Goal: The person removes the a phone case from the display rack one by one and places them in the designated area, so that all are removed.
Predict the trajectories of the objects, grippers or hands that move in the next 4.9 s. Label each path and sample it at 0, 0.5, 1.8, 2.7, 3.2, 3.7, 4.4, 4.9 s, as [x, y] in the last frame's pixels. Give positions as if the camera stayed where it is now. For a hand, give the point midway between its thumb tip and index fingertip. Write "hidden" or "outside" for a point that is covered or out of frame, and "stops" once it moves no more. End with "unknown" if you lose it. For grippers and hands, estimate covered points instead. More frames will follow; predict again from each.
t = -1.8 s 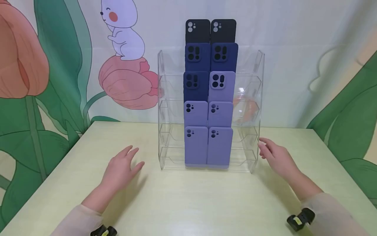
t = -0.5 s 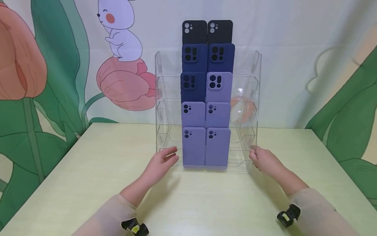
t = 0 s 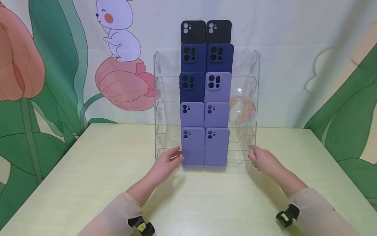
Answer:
light purple phone case: [193, 147] [193, 148] [194, 150] [192, 150] [190, 155] [187, 158] [177, 163] [168, 165]
left hand: [182, 149] [184, 150] [186, 151] [185, 150] [182, 153] [180, 154] [170, 159] [161, 161]

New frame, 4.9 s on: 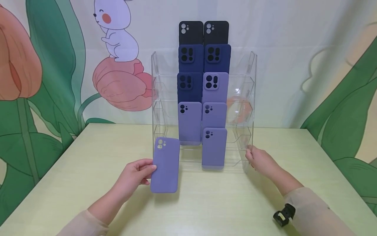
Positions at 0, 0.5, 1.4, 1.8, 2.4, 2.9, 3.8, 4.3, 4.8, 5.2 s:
light purple phone case: [166, 165] [156, 166] [145, 167] [142, 168] [140, 169] [136, 171] [126, 174] [113, 178] [104, 180] [99, 183]
left hand: [159, 161] [151, 161] [140, 162] [138, 163] [135, 163] [133, 164] [123, 167] [112, 170] [103, 173] [98, 176]

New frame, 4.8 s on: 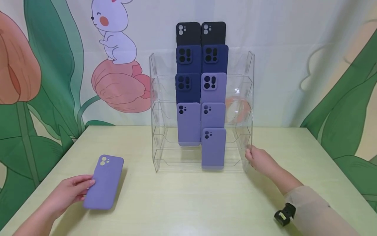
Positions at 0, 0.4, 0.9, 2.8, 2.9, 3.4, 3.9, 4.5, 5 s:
light purple phone case: [104, 182] [99, 184] [94, 187] [77, 194] [77, 195] [76, 195] [76, 195] stops
left hand: [103, 175] [98, 177] [93, 179] [81, 187] [81, 187] unknown

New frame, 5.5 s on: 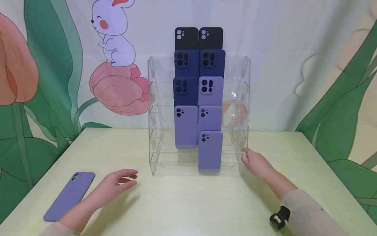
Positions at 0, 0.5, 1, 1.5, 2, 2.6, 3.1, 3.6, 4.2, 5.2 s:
light purple phone case: [210, 151] [210, 151] [210, 151] [210, 151] [210, 151] [210, 151] [210, 151] [213, 155] [210, 149] [198, 158]
left hand: [142, 172] [166, 170] [175, 165] [183, 161] [191, 157] [194, 155] [199, 155] [202, 157] [200, 153] [190, 161]

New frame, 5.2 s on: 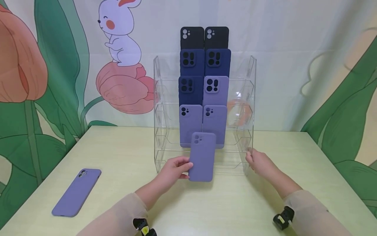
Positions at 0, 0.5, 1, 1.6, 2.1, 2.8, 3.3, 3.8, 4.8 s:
light purple phone case: [202, 157] [192, 162] [181, 168] [168, 173] [157, 176] [144, 179] [135, 179] [120, 186] [104, 194]
left hand: [194, 159] [184, 165] [174, 169] [161, 172] [151, 174] [137, 176] [128, 177] [116, 182] [103, 187]

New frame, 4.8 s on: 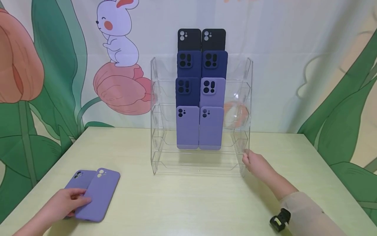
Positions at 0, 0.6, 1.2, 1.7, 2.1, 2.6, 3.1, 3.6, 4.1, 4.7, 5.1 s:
left hand: [98, 189] [97, 190] [94, 191] [104, 185] [134, 172] [156, 153] [168, 141] [174, 133] [179, 131] [182, 135] [183, 134]

